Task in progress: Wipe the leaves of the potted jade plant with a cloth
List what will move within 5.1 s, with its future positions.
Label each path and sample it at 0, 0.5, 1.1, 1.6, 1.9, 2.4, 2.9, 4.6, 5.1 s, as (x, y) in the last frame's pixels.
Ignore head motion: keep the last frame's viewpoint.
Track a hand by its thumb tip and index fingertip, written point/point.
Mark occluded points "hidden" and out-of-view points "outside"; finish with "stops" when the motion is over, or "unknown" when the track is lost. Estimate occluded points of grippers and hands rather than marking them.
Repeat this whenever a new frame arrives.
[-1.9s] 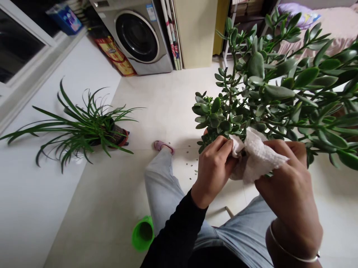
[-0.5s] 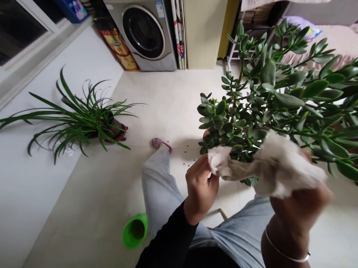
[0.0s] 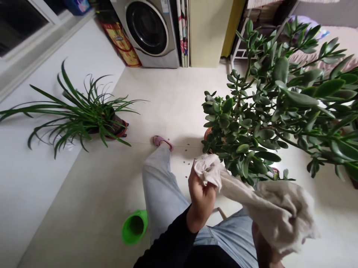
white cloth: (268, 203) (263, 190) (254, 178) (254, 180) (255, 196) (261, 171) (258, 167) (261, 171) (261, 174)
left hand: (209, 173)/(212, 161) (233, 153)/(235, 145) (230, 154)/(237, 152) (222, 153)/(227, 153) (210, 170)/(210, 166) (238, 164)/(233, 152) (235, 156)/(236, 155) (237, 151)/(233, 154) (236, 153)/(233, 156)

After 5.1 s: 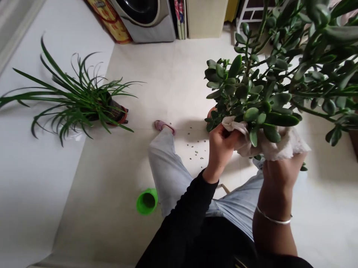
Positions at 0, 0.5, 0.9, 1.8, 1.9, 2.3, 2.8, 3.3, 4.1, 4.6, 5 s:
white cloth: (271, 145) (273, 144) (274, 146) (272, 143) (273, 143) (273, 142) (273, 143) (272, 145) (280, 144) (279, 142) (277, 140)
left hand: (244, 126)/(241, 129) (243, 129)/(241, 131) (243, 145)/(243, 140) (252, 136)/(248, 133) (254, 136)/(247, 129) (250, 127)/(247, 124) (250, 126)/(246, 125) (241, 140)/(232, 135) (247, 131)/(246, 125) (247, 128)/(247, 128) (244, 131)/(246, 128)
right hand: (258, 131)/(265, 128) (255, 133)/(268, 129) (260, 129)/(273, 132) (260, 129)/(274, 131) (257, 130)/(270, 135) (258, 128)/(267, 130) (254, 132)/(264, 128) (258, 134)/(268, 129) (259, 135)/(269, 128) (257, 136)/(268, 128) (263, 131)/(264, 137)

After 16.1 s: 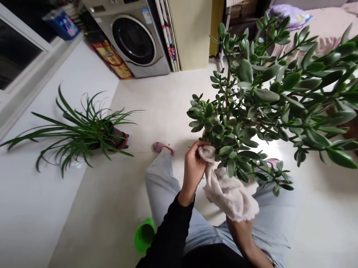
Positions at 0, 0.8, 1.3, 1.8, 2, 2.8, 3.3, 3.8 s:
white cloth: (229, 192) (304, 187) (272, 159) (253, 156) (251, 158) (260, 159) (263, 157) (248, 139)
left hand: (211, 153)/(210, 148) (295, 237)/(324, 199) (254, 120)/(259, 116) (240, 139)/(257, 131) (238, 142)/(258, 133) (238, 140)/(256, 135) (235, 135)/(250, 127) (232, 132)/(249, 120)
right hand: (225, 199)/(230, 184) (288, 180)/(280, 169) (266, 153)/(255, 145) (252, 155)/(247, 153) (251, 154)/(251, 156) (256, 151)/(250, 148) (258, 148)/(257, 153) (247, 152)/(245, 161)

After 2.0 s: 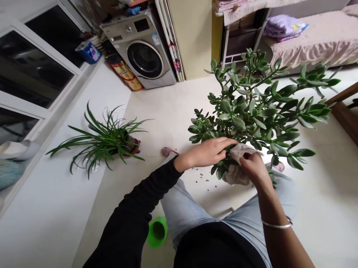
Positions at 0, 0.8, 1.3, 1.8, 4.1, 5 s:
white cloth: (238, 162) (242, 163) (245, 161) (233, 149) hidden (240, 147)
left hand: (225, 151)/(240, 144) (225, 149)/(238, 145) (223, 145)/(234, 139) (222, 143)/(233, 134) (222, 144)/(231, 136) (221, 144)/(230, 134)
right hand: (238, 159)/(239, 160) (238, 157)/(236, 155) (241, 154)/(242, 158) (232, 157)/(231, 165) unknown

